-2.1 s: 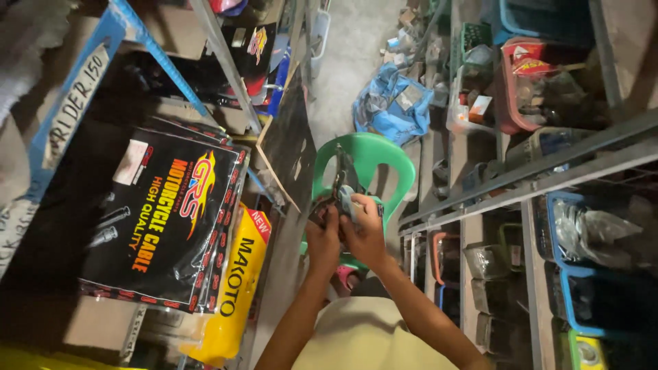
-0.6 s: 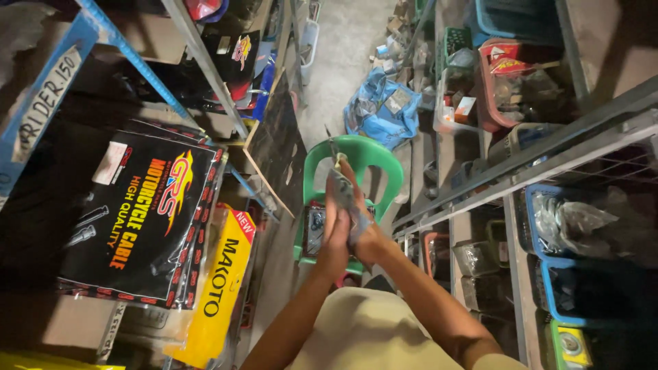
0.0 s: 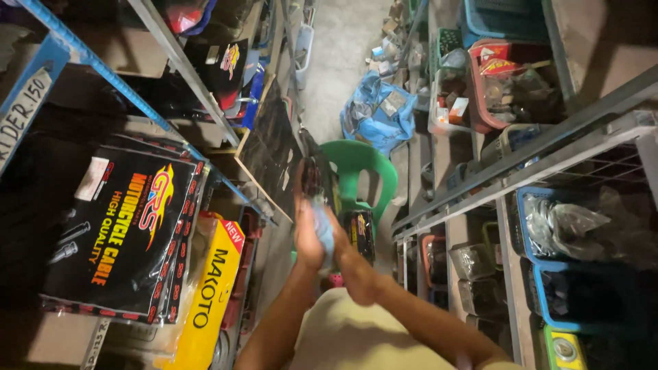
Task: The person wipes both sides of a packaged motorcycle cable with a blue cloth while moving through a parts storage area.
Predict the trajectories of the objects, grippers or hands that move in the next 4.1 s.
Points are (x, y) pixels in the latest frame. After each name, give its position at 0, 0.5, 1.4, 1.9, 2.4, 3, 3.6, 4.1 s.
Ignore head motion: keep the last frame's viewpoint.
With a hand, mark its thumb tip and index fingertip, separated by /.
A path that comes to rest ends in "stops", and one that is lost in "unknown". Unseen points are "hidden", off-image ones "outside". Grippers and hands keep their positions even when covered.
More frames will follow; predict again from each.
light blue cloth: (323, 224) (319, 232) (332, 213) (325, 213) (325, 207) (341, 200) (350, 202) (405, 186)
black RCB motorcycle cable package: (314, 185) (312, 191) (330, 190) (338, 204) (352, 209) (360, 221) (346, 229) (353, 227)
left hand: (308, 210)/(309, 183) (294, 202)/(301, 175) (319, 192)/(334, 184) (300, 203)/(298, 171) (307, 202)/(326, 206) (352, 241)/(347, 205) (346, 243)/(352, 213) (315, 263)/(325, 227)
right hand: (332, 235)/(319, 211) (339, 250)/(313, 229) (333, 233)/(332, 189) (323, 231)/(322, 195) (329, 232)/(313, 194) (355, 200)/(337, 187) (361, 202)/(360, 197) (415, 173)/(419, 174)

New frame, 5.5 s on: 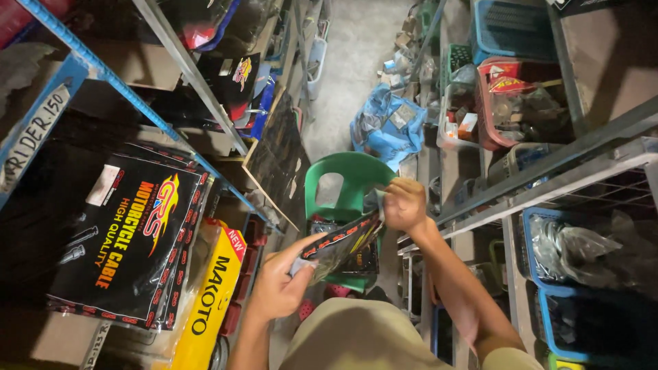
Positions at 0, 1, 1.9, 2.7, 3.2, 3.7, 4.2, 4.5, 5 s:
light blue cloth: (378, 200) (354, 225) (331, 203) (341, 180) (359, 219) (345, 241) (347, 242) (345, 243) (321, 268)
black RCB motorcycle cable package: (344, 245) (345, 207) (330, 192) (344, 171) (352, 199) (340, 226) (338, 230) (336, 229) (327, 232)
left hand: (309, 269)/(325, 238) (332, 229)/(331, 186) (322, 212)/(320, 180) (335, 205)/(326, 183) (362, 230)/(341, 193) (342, 258)/(328, 214) (344, 262)/(331, 216) (342, 266)/(330, 217) (314, 244)/(319, 220)
right hand: (386, 194)/(388, 202) (344, 237)/(349, 192) (327, 193)/(340, 155) (333, 189)/(338, 156) (348, 208)/(356, 168) (333, 247)/(338, 224) (343, 235)/(339, 205) (339, 242)/(333, 220) (326, 269)/(327, 216)

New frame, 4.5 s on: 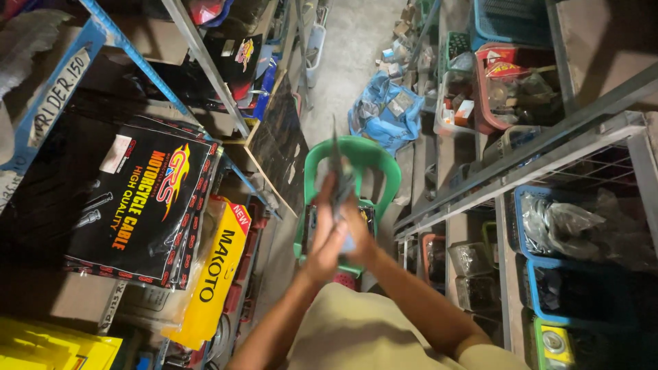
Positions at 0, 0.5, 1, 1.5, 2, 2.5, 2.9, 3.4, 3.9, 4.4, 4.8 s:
light blue cloth: (345, 206) (323, 221) (314, 220) (297, 226) (309, 190) (331, 200) (374, 175) (402, 156) (338, 203) (319, 228) (317, 225)
black RCB motorcycle cable package: (337, 188) (328, 190) (336, 192) (324, 188) (351, 202) (347, 218) (343, 222) (355, 218) (338, 183) (327, 177) (323, 181)
left hand: (343, 218)/(331, 173) (315, 204)/(320, 183) (302, 196)/(308, 167) (310, 195)/(310, 173) (327, 220)/(316, 189) (340, 231)/(341, 225) (322, 236)/(327, 225) (311, 240)/(317, 230) (325, 226)/(314, 203) (300, 217)/(311, 171) (294, 205)/(301, 175)
right hand: (340, 203)/(334, 183) (327, 221)/(328, 171) (315, 228)/(314, 179) (310, 236)/(299, 190) (309, 221)/(305, 183) (339, 195)/(347, 204) (382, 166)/(387, 186) (422, 147)/(421, 167) (346, 205)/(350, 179) (325, 238)/(318, 191) (318, 227)/(319, 184)

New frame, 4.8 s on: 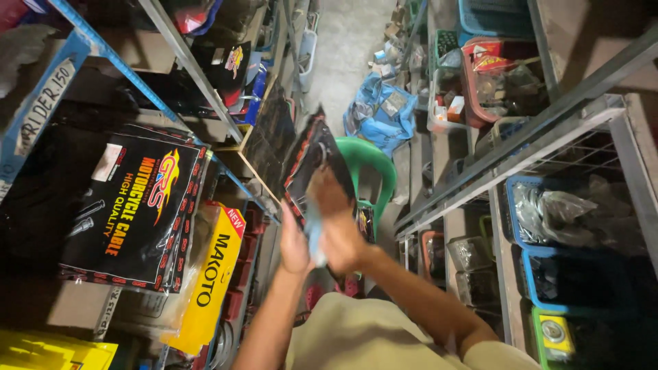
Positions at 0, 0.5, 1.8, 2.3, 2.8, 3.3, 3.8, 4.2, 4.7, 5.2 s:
light blue cloth: (315, 228) (320, 213) (346, 190) (365, 167) (362, 181) (348, 171) outside (247, 317) (337, 282) (232, 253)
black RCB motorcycle cable package: (319, 185) (325, 193) (348, 225) (344, 215) (344, 228) (327, 239) (266, 260) (244, 311) (262, 267) (164, 181)
left hand: (291, 210)/(298, 180) (306, 224)/(308, 190) (328, 255)/(341, 228) (320, 259)/(319, 225) (326, 299)/(332, 223) (294, 279)/(298, 289) (255, 343)/(259, 321) outside outside (167, 336)/(117, 335)
right hand: (315, 231)/(315, 187) (319, 221)/(313, 177) (352, 197)/(371, 196) (377, 177)/(373, 175) (376, 179)/(383, 197) (355, 168)/(368, 182) (290, 369)/(237, 349) (254, 321)/(230, 281) (324, 275)/(322, 272) (220, 229)/(222, 244)

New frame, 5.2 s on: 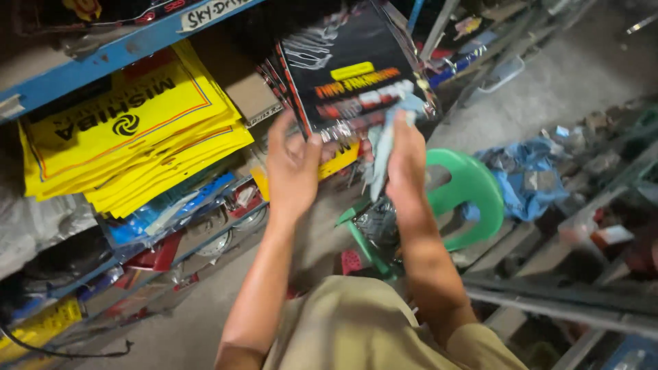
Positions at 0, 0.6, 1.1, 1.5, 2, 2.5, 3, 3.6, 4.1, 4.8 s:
light blue cloth: (386, 139) (384, 79) (409, 140) (399, 199) (398, 216) (404, 221) (414, 222) (398, 190) (392, 139) (373, 129)
black RCB motorcycle cable package: (344, 67) (322, 56) (313, 24) stops
GRS cable package with blue motorcycle picture: (378, 228) (378, 228) (378, 228) (378, 228) (408, 190) (410, 194) (419, 188) (436, 140) (431, 70) (405, 79)
left hand: (317, 142)/(288, 114) (323, 108)/(314, 83) (373, 132)/(368, 111) (380, 190)/(380, 184) (370, 195)/(365, 190) (375, 196)/(372, 196) (406, 199)/(402, 199) (414, 166)/(420, 132) (365, 139)/(380, 105) (370, 167)/(339, 123)
right hand: (401, 113)/(384, 127) (376, 66)/(381, 89) (415, 121)/(411, 127) (405, 199)/(407, 197) (411, 216)/(406, 214) (421, 215)/(413, 215) (412, 231)/(419, 225) (396, 210)/(416, 175) (376, 181)/(388, 135) (392, 180)/(359, 118)

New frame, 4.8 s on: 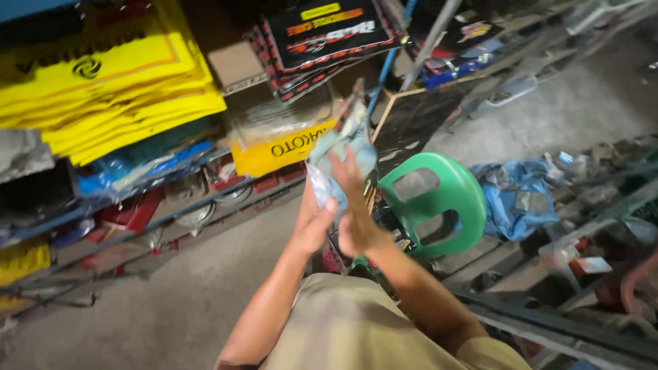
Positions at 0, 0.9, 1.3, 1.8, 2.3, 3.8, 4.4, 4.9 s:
light blue cloth: (339, 170) (241, 182) (271, 189) (328, 203) (308, 184) (302, 172) (258, 184) (268, 186)
GRS cable package with blue motorcycle picture: (344, 154) (247, 184) (253, 197) (286, 213) (283, 227) (223, 216) (241, 223) (234, 221)
left hand: (334, 201)/(318, 153) (206, 236)/(201, 230) (202, 240)/(200, 227) (232, 234)/(196, 177) (252, 234)/(258, 225) (60, 234)/outside (200, 227)/(196, 222) (174, 221)/(178, 223)
right hand: (346, 218)/(331, 156) (246, 213)/(240, 167) (258, 196)/(281, 162) (314, 204)/(329, 201) (311, 191)/(312, 187) (298, 176)/(297, 195) (254, 195)/(278, 200) (262, 191)/(281, 204)

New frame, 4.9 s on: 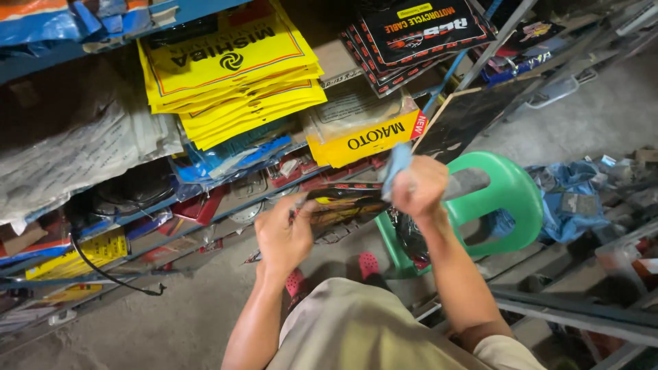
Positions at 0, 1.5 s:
left hand: (313, 202)/(316, 204) (304, 201)/(302, 205)

